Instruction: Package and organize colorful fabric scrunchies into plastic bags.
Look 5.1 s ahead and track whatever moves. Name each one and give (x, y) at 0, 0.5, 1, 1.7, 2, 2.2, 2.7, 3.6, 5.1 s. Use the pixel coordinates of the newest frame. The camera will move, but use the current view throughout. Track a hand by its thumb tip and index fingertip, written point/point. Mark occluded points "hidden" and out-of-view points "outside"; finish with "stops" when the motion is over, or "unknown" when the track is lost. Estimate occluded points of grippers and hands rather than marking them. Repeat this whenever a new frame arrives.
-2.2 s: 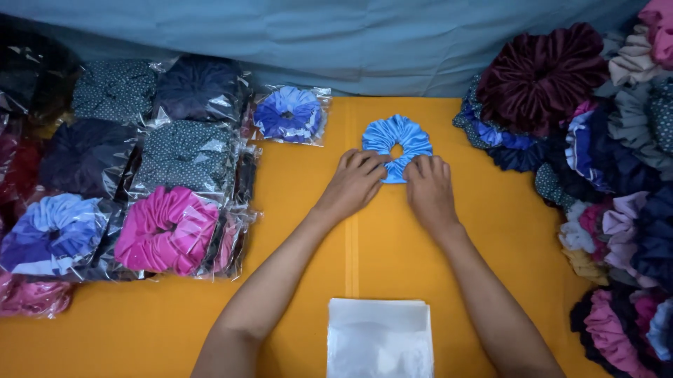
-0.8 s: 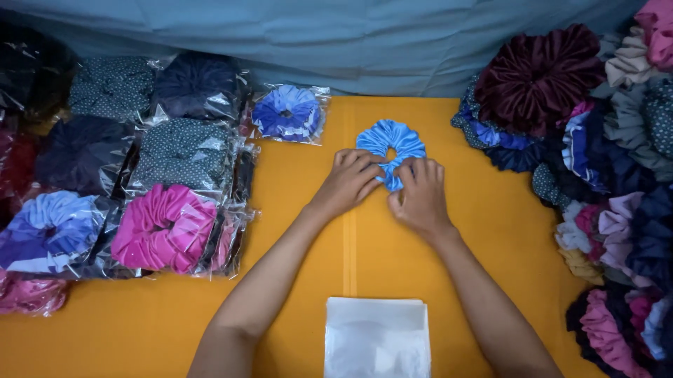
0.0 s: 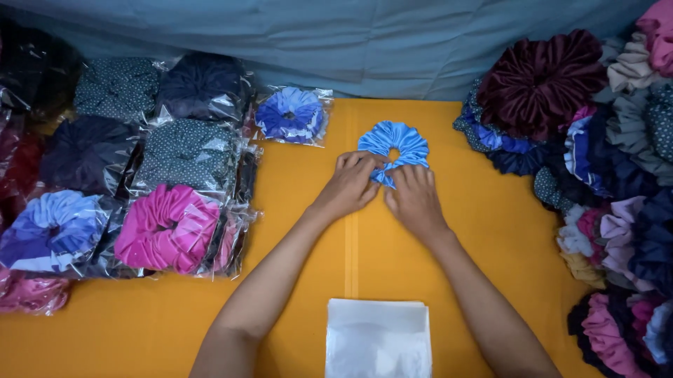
right hand: (392, 193)/(390, 181) (403, 187)/(403, 179) (409, 178)/(407, 177) (407, 178)/(403, 177) (385, 201)/(389, 184) (401, 186)/(396, 180) (389, 187)/(387, 173) (406, 181)/(403, 180) (414, 180)/(408, 183)

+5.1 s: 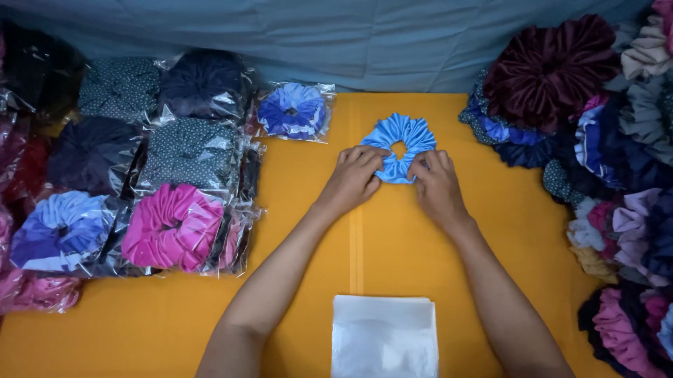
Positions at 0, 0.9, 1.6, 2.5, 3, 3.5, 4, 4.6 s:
left hand: (379, 179)/(379, 173) (384, 185)/(390, 178) (386, 182)/(386, 178) (372, 182)/(389, 163) (375, 182)/(384, 174) (382, 180)/(383, 175) (382, 188)/(385, 169) (384, 178)/(389, 174)
right hand: (418, 178)/(413, 180) (406, 180)/(407, 182) (413, 183)/(409, 178) (386, 189)/(388, 172) (413, 178)/(415, 178) (412, 175)/(411, 177) (392, 186)/(391, 174) (409, 183)/(407, 181)

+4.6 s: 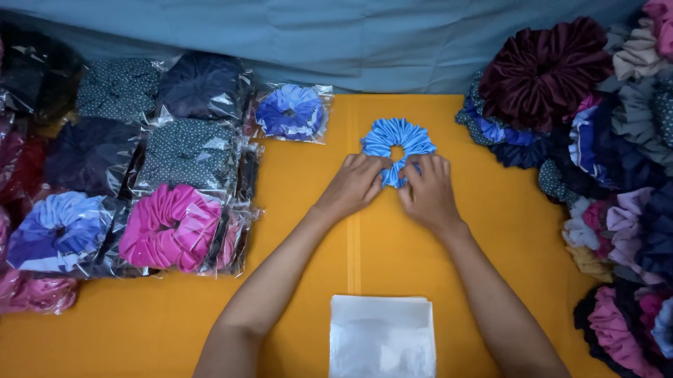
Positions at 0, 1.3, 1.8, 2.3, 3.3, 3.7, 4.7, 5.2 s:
light blue satin scrunchie: (397, 151) (399, 150) (399, 150) (399, 150) (432, 162) (439, 166) (413, 214) (404, 227)
clear plastic bag: hidden (384, 335) (383, 331) (390, 265) (364, 224) (374, 210) (386, 166) (389, 168)
left hand: (382, 177)/(387, 173) (389, 199)/(391, 200) (391, 210)/(391, 211) (377, 247)/(388, 226) (348, 188)/(361, 188) (352, 169)/(368, 165) (387, 196)/(386, 191) (384, 192)/(384, 198)
right hand: (407, 182)/(405, 179) (401, 302)/(398, 296) (394, 296)/(397, 296) (408, 248)/(416, 249) (434, 160)/(427, 145) (443, 156)/(439, 144) (416, 205)/(408, 192) (404, 219)/(394, 208)

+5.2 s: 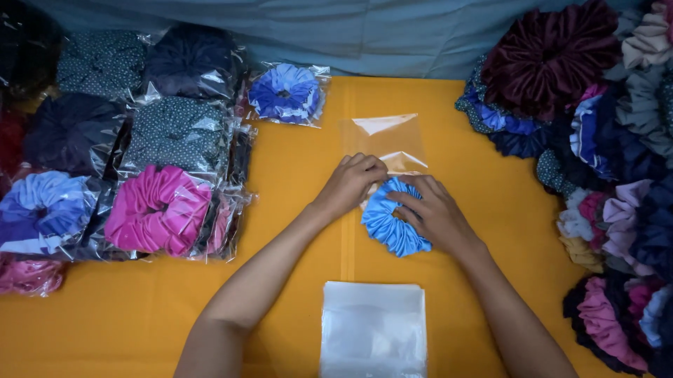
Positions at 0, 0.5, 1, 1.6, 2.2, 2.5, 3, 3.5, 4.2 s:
light blue satin scrunchie: (397, 215) (398, 209) (398, 205) (401, 185) (400, 171) (401, 173) (397, 166) (402, 165) (395, 160)
clear plastic bag: (384, 155) (384, 153) (387, 142) (387, 138) (389, 141) (390, 141) (392, 146) (398, 142) (393, 146)
left hand: (379, 180)/(378, 185) (376, 186)/(396, 175) (386, 186)/(404, 171) (370, 172)/(366, 168) (383, 176)/(373, 159) (371, 166)/(366, 154) (367, 160)/(364, 153) (383, 179)/(377, 153) (373, 165)/(365, 149)
right hand: (398, 208)/(388, 196) (403, 199)/(398, 185) (403, 192)/(411, 181) (407, 177)/(417, 149) (406, 162)/(426, 137) (424, 175)/(435, 144) (420, 164)/(428, 153) (437, 168)/(433, 148) (429, 194)/(429, 148)

